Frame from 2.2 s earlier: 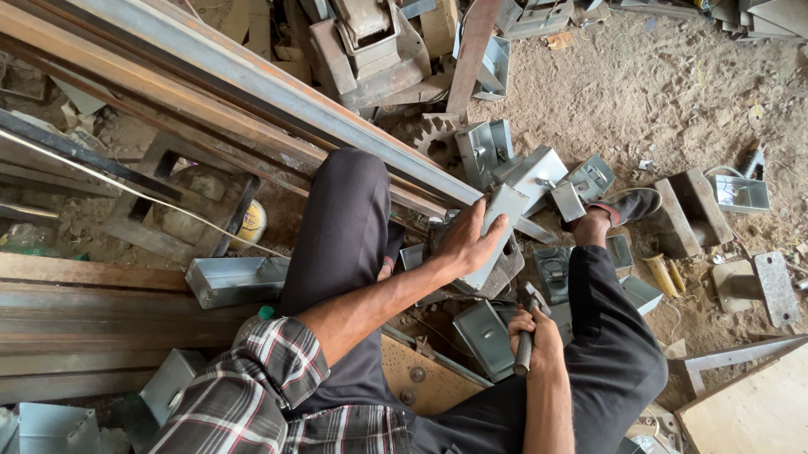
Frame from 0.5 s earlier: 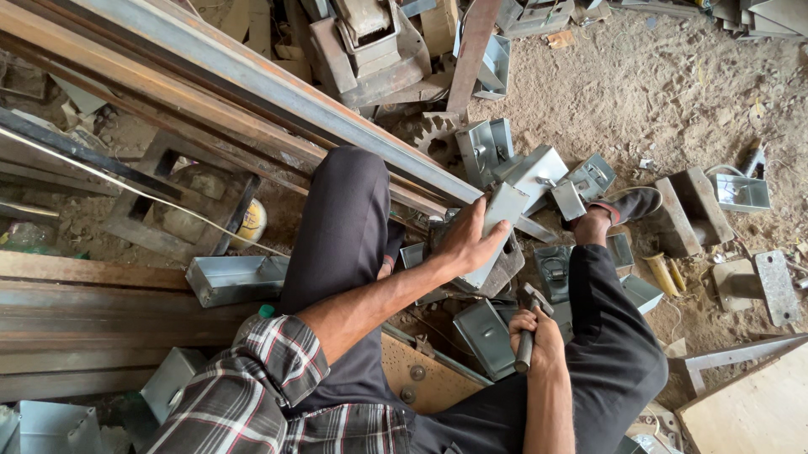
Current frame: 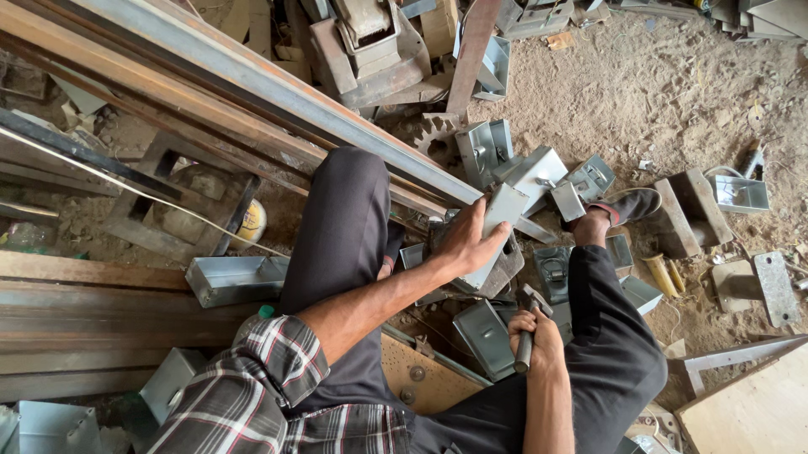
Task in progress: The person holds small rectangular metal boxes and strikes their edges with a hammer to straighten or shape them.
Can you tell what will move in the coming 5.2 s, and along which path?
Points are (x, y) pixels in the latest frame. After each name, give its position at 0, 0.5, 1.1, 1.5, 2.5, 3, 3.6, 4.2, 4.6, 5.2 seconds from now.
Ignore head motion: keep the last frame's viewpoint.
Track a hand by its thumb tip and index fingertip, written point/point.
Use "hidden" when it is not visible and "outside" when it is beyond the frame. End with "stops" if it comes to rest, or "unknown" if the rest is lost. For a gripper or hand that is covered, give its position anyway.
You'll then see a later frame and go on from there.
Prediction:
left hand: (504, 227)/(484, 202) (522, 229)/(498, 196) (503, 236)/(489, 206) (512, 237)/(480, 193) (515, 242)/(486, 193) stops
right hand: (535, 303)/(526, 307) (535, 313)/(533, 321) (525, 302)/(527, 313) (535, 299)/(528, 304) stops

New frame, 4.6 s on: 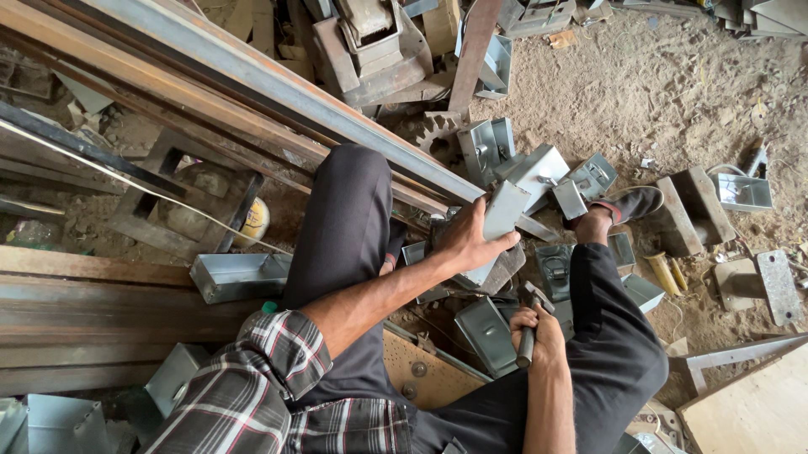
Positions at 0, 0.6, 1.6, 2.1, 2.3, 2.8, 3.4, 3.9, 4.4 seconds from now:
steel hammer: (529, 324) (529, 324) (529, 324) (529, 324) (529, 325) (528, 325) (528, 325) (527, 325) (555, 323)
left hand: (516, 241)/(482, 197) (517, 240)/(479, 196) (515, 240)/(481, 197) (515, 240)/(479, 195) (515, 241)/(480, 197) (515, 241)/(483, 197) (516, 242)/(483, 197) (517, 240)/(481, 194) (509, 221)/(505, 181)
right hand: (536, 300)/(526, 301) (537, 300)/(526, 302) (538, 300)/(528, 303) (536, 299)/(527, 302) (536, 300)/(527, 303) (536, 301)/(526, 302) (536, 300)/(528, 305) (536, 299)/(529, 305) (544, 314)/(565, 290)

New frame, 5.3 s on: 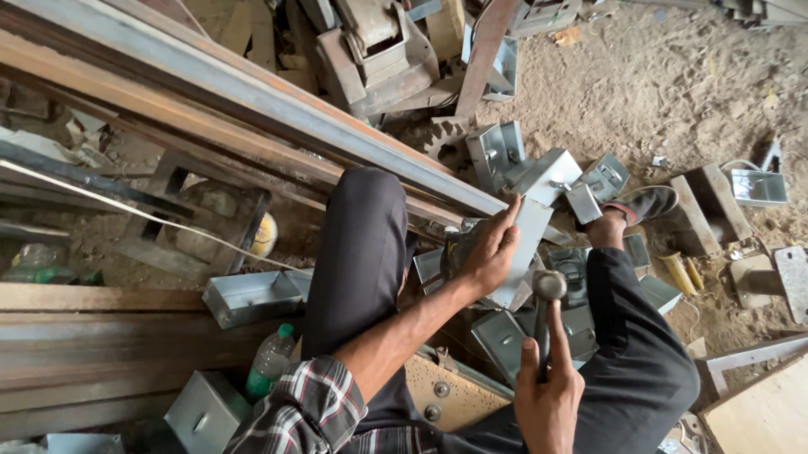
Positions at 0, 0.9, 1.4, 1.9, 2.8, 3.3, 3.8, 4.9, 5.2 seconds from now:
rectangular galvanized metal box: (520, 248) (514, 248) (512, 246) (525, 211) (523, 254) (521, 244) (520, 278) (521, 255) (520, 254)
steel hammer: (544, 330) (533, 315) (547, 321) (529, 314) (583, 277) (569, 301) (562, 350) stops
left hand: (513, 228)/(513, 195) (510, 226)/(511, 192) (507, 230)/(507, 198) (510, 215)/(508, 185) (517, 232)/(516, 199) (517, 224)/(513, 189) (536, 237)/(558, 241) (524, 281)/(510, 243) (521, 278)/(510, 237)
right hand: (527, 341)/(557, 301) (523, 323)/(551, 285) (538, 321)/(569, 286) (537, 335)/(564, 299) (578, 267)/(611, 235) (570, 288)/(592, 262) (562, 331)/(575, 312) (565, 325)/(554, 324) (564, 326)/(550, 327)

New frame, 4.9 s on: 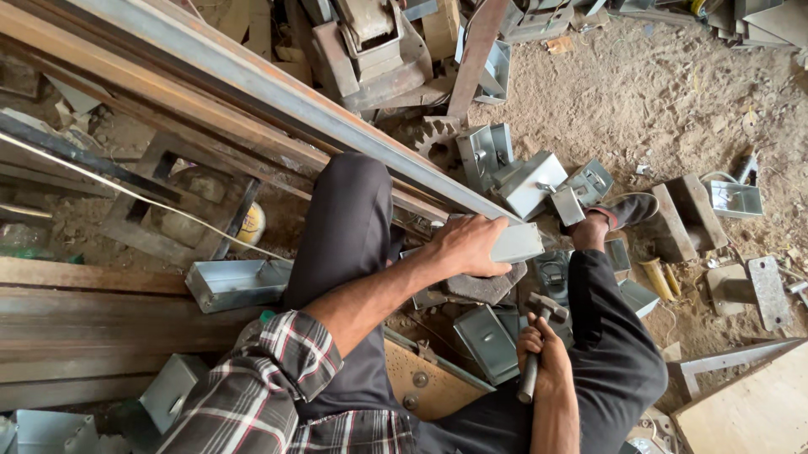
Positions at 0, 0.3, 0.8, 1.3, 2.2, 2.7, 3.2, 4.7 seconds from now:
steel hammer: (535, 344) (534, 345) (533, 347) (532, 346) (531, 338) (592, 287) (558, 259) (534, 341)
left hand: (503, 269)/(492, 232) (500, 267)/(492, 227) (498, 266)/(491, 228) (498, 267)/(491, 228) (488, 274)/(487, 233) (476, 267)/(475, 243) (477, 264)/(478, 237) (526, 242)/(520, 222)
right hand: (542, 317)/(532, 316) (540, 318)/(527, 318) (539, 318)/(525, 316) (540, 318)/(525, 315) (550, 315)/(525, 317) (580, 287)/(578, 278) (549, 267)/(547, 280) (555, 317)/(526, 319)

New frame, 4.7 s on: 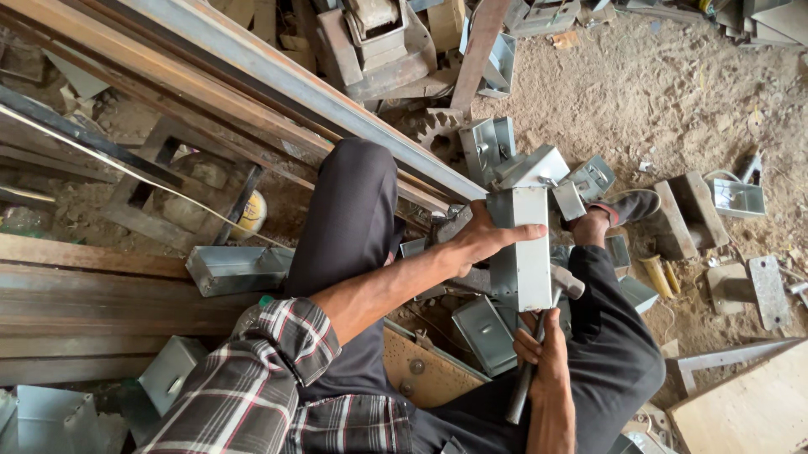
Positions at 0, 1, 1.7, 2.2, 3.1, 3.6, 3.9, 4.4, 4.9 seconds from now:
rectangular galvanized metal box: (521, 248) (504, 276) (504, 258) (510, 245) (509, 246) (502, 249) (504, 242) (513, 238) (516, 238)
steel hammer: (539, 335) (542, 329) (556, 330) (550, 322) (559, 321) (573, 307) (572, 314) (532, 331) (532, 326)
left hand: (537, 236)/(530, 218) (481, 282)/(519, 226) (522, 284)/(510, 235) (532, 249)/(510, 219) (521, 218)/(528, 196) (522, 214)/(529, 190) (520, 205)/(524, 182) (538, 247)/(515, 193) (540, 256)/(515, 196)
right hand: (561, 313)/(532, 314) (530, 315)/(536, 298) (597, 315)/(555, 299) (570, 298)/(536, 322) (557, 311)/(553, 297) (562, 303)/(559, 306) (560, 306)/(551, 307) (539, 310)/(534, 312) (539, 303)/(529, 301)

